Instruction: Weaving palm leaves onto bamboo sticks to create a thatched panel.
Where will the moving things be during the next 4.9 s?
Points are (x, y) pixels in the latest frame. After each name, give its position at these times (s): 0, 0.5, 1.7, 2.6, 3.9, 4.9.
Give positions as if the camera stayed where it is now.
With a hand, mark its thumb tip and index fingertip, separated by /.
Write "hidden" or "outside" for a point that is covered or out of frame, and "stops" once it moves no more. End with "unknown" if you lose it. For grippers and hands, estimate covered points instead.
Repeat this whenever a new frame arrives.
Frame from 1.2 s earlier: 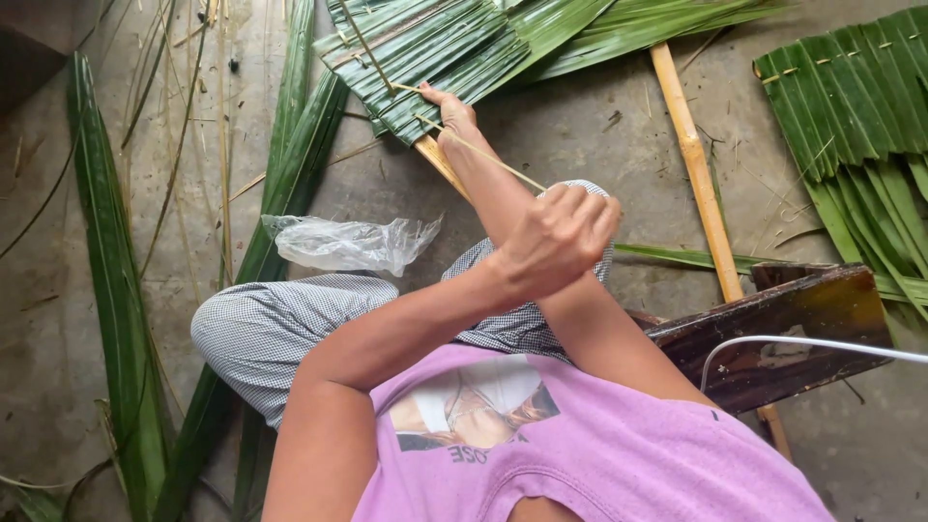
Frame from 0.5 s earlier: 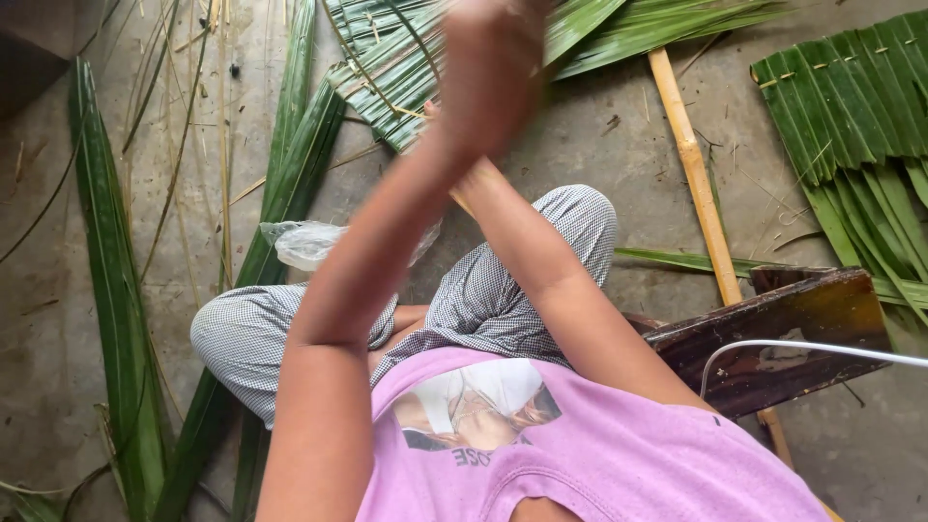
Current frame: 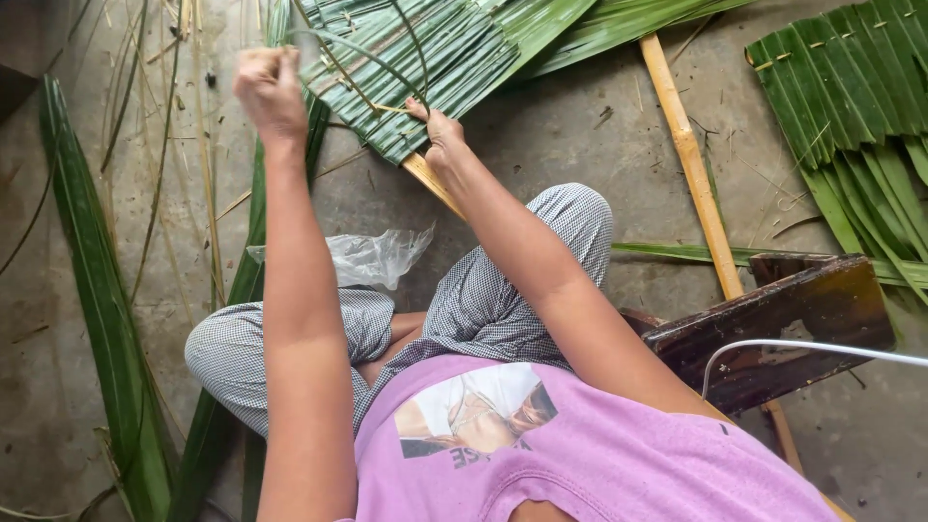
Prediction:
thin binding strip: (362, 54) (381, 73) (399, 62) (409, 72) (496, 162) (497, 177)
left hand: (289, 45)/(292, 71) (358, 74)/(358, 64) (414, 141)/(406, 122) (415, 129)/(410, 121) (509, 169)/(514, 144) (517, 191)/(526, 162)

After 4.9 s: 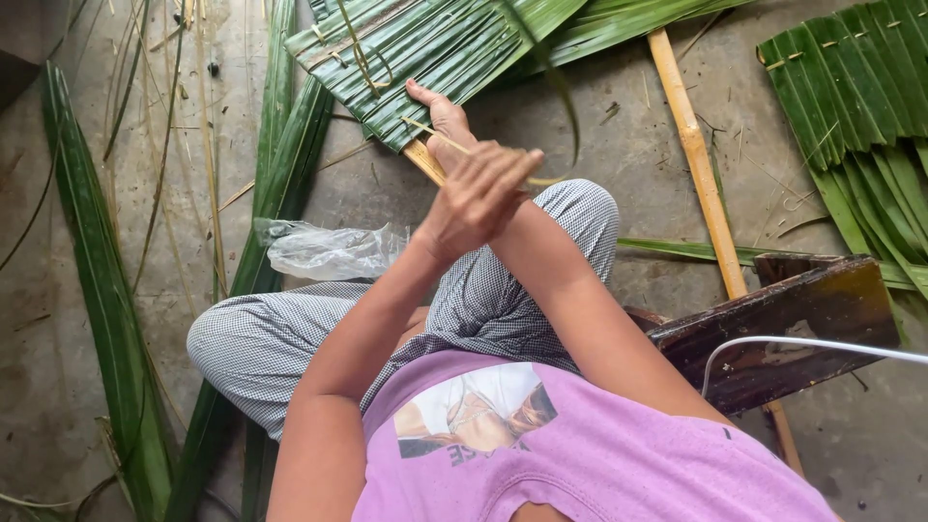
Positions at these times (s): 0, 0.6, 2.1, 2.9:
palm leaf panel on bamboo stick: (423, 51) (420, 53) (421, 59) (421, 76)
thin binding strip: (500, 168) (462, 166) (463, 178) hidden
left hand: (520, 182)/(530, 152) (499, 185)/(514, 161) (556, 228)/(564, 216) (495, 243)/(464, 206)
right hand: (411, 83)/(411, 89) (410, 83)/(409, 90) (411, 85)/(411, 89) (442, 111)/(428, 140)

